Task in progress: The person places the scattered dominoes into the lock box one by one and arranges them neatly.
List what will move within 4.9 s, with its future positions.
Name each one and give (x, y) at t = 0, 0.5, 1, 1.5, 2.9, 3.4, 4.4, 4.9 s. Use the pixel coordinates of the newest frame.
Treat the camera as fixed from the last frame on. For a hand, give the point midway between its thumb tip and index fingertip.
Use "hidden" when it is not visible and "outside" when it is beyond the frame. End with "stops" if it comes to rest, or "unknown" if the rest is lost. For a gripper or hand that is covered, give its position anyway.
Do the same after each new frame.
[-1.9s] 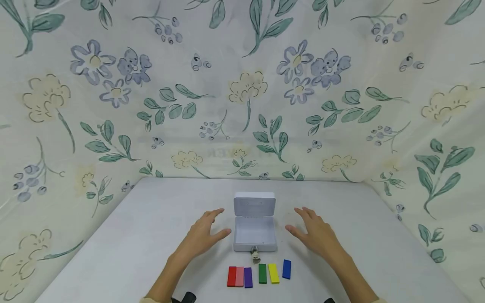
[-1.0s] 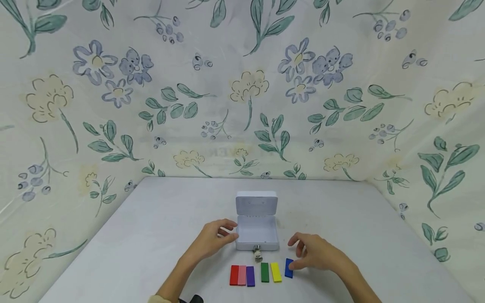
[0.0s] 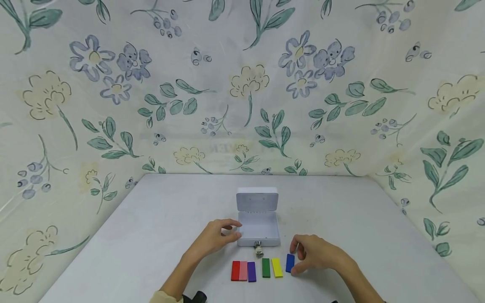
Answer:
blue domino: (290, 263) (290, 263) (290, 263) (290, 261) (283, 233) (276, 230) (265, 226) (260, 227)
right hand: (287, 264) (287, 265) (287, 266) (286, 264) (279, 236) (272, 233) (261, 229) (256, 228)

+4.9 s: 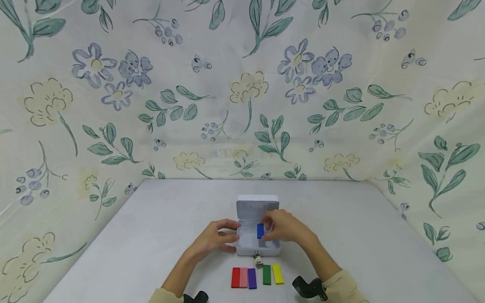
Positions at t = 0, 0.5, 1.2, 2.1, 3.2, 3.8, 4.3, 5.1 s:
blue domino: (260, 231) (253, 232) (246, 233) (243, 238) stops
right hand: (256, 233) (249, 235) (242, 236) (239, 238) (237, 239) (237, 236) (239, 232) (252, 237)

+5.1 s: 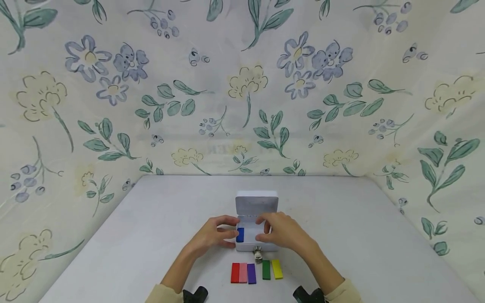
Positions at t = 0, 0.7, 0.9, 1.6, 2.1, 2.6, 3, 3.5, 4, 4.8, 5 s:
right hand: (252, 234) (264, 241) (267, 244) (275, 255) (276, 261) (276, 267) (275, 270) (275, 271) (275, 271) (274, 266) (273, 262)

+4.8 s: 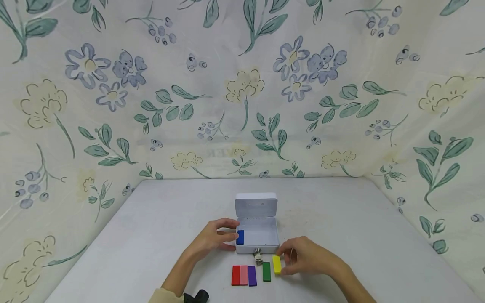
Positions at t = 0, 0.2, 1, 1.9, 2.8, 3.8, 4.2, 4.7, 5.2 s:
yellow domino: (277, 264) (276, 261) (273, 252) (267, 242) (256, 236) (248, 236) stops
right hand: (273, 267) (273, 263) (269, 253) (265, 242) (253, 237) (245, 237) stops

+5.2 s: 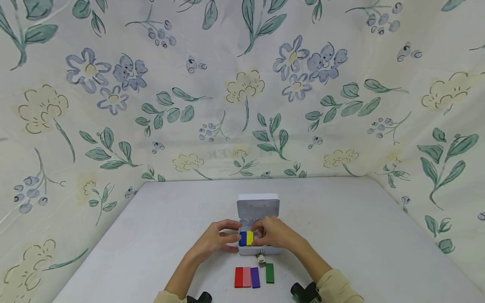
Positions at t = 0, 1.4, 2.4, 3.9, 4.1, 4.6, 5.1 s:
right hand: (247, 239) (246, 240) (246, 237) (258, 250) (259, 253) (261, 260) (262, 271)

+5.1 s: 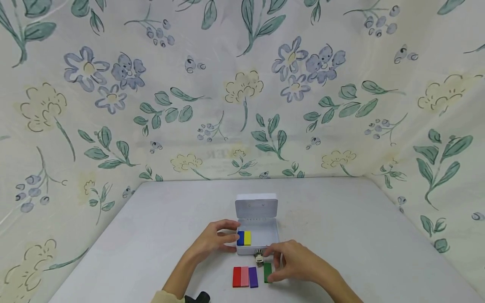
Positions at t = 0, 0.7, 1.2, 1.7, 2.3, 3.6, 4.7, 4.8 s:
green domino: (268, 273) (268, 273) (267, 273) (267, 273) (269, 269) (268, 252) (257, 237) (257, 236)
right hand: (260, 270) (263, 275) (263, 275) (263, 275) (263, 270) (263, 253) (254, 239) (253, 238)

